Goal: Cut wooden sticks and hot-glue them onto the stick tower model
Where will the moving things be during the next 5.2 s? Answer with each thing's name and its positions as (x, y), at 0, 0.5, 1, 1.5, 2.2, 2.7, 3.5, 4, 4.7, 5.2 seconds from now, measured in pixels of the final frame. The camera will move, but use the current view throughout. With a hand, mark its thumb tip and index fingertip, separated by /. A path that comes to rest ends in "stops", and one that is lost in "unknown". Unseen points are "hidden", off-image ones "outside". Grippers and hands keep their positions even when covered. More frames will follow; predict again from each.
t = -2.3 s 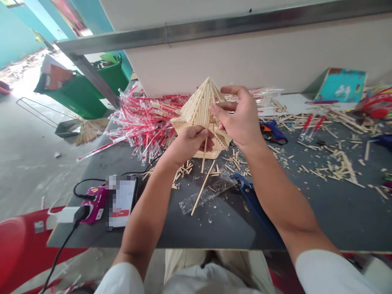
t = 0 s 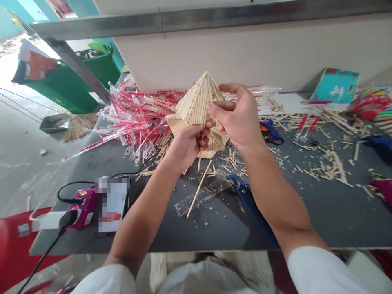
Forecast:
thin wooden stick: (203, 137) (203, 137) (204, 136) (204, 142) (204, 149) (205, 145) (216, 140) (210, 134) (212, 136) (215, 138)
left hand: (206, 127)/(212, 127) (205, 128)/(212, 127) (206, 127)/(211, 127) (209, 127)/(211, 129) (212, 131)/(217, 133) (210, 129)/(216, 128) (218, 131)/(225, 130) (212, 124)/(219, 122) (214, 122)/(216, 123) (217, 120)/(217, 122)
right hand: (205, 102)/(217, 83) (205, 101)/(215, 86) (205, 102)/(217, 87) (207, 104)/(217, 88) (225, 123)/(229, 120) (220, 150)/(233, 147) (226, 141)/(233, 134) (217, 99)/(223, 95) (211, 101)/(217, 98) (212, 99)/(217, 96)

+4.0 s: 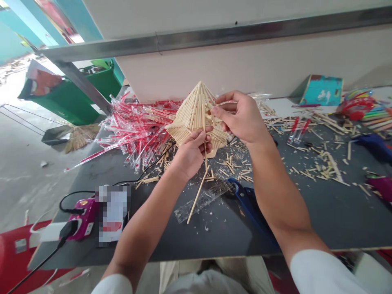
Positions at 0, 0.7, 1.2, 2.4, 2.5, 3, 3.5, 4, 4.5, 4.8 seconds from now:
thin wooden stick: (205, 140) (207, 142) (210, 144) (206, 141) (208, 139) (208, 141) (207, 138) (208, 137) (207, 149) (230, 172)
left hand: (207, 131)/(212, 129) (208, 129)/(210, 130) (211, 127)/(211, 129) (207, 128)/(213, 127) (207, 128)/(214, 127) (207, 128)/(214, 126) (207, 127)/(214, 126) (209, 126)/(212, 126) (213, 139)/(218, 139) (226, 174)/(234, 178)
right hand: (209, 108)/(215, 104) (204, 110)/(210, 107) (205, 109)/(210, 105) (203, 110)/(212, 107) (203, 110)/(213, 106) (204, 111)/(213, 106) (204, 111)/(213, 107) (203, 110)/(213, 107) (233, 103)/(235, 105) (246, 151)/(238, 154)

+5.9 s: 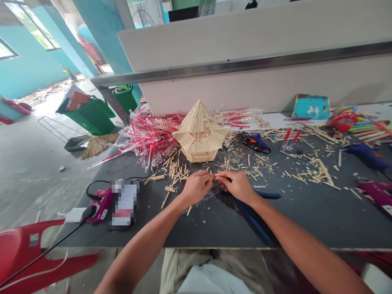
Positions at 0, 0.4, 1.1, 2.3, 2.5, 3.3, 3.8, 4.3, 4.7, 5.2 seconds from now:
right hand: (217, 177)/(213, 179) (217, 178)/(214, 180) (216, 177)/(214, 178) (216, 178)/(213, 179) (219, 176)/(216, 173) (224, 214)/(220, 197) (218, 177)/(214, 176) stops

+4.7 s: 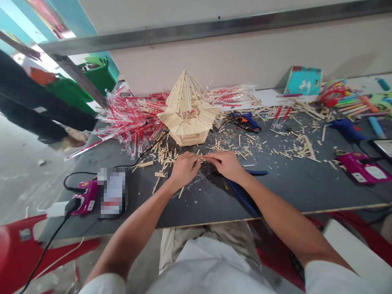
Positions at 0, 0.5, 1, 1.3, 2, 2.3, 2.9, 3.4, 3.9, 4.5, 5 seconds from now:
right hand: (207, 159)/(202, 158) (207, 160)/(203, 158) (207, 159)/(203, 158) (207, 159)/(202, 158) (207, 160)/(202, 158) (207, 159)/(202, 158) (208, 159)/(203, 158) (209, 158)/(204, 157) (213, 157)/(208, 154) (209, 160)/(209, 161) (212, 160)/(210, 162)

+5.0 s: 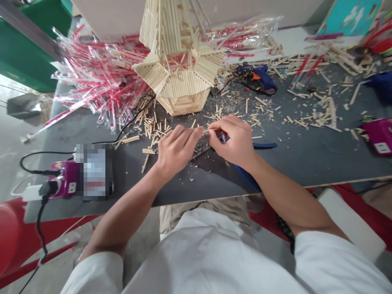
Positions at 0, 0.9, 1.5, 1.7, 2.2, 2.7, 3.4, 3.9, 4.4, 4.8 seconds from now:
thin wooden stick: (206, 130) (206, 131) (205, 132) (205, 132) (205, 132) (204, 132) (194, 125) (190, 66) (186, 60) (184, 62)
left hand: (199, 139)/(204, 130) (199, 139)/(204, 130) (199, 139)/(204, 131) (199, 139)/(204, 131) (199, 139)/(204, 130) (198, 139)/(203, 131) (198, 121)/(196, 125) (193, 64)/(192, 77) (191, 63)/(188, 79) (192, 60)/(192, 79)
right hand: (211, 131)/(209, 134) (213, 132)/(209, 134) (209, 132)/(208, 136) (211, 132)/(209, 136) (211, 133)/(208, 135) (213, 133)/(207, 134) (217, 20)/(218, 16) outside outside/(190, 2) outside

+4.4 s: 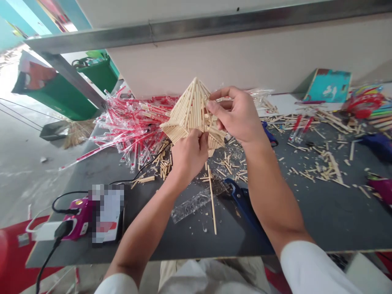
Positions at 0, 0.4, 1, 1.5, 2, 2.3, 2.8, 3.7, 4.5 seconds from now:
thin wooden stick: (205, 133) (203, 134) (203, 135) (202, 137) (203, 138) (203, 139) (203, 139) (203, 141) (220, 178)
left hand: (208, 134)/(205, 144) (209, 133)/(208, 144) (205, 136)/(209, 140) (205, 131)/(210, 131) (206, 132)/(210, 132) (204, 130)/(210, 131) (202, 128)/(210, 130) (204, 129)/(209, 130) (215, 182)/(220, 184)
right hand: (204, 102)/(210, 102) (202, 99)/(212, 99) (200, 101)/(211, 99) (199, 103)/(211, 98) (200, 103)/(212, 99) (200, 103)/(211, 99) (200, 103)/(212, 100) (212, 103)/(221, 100) (220, 184)/(222, 179)

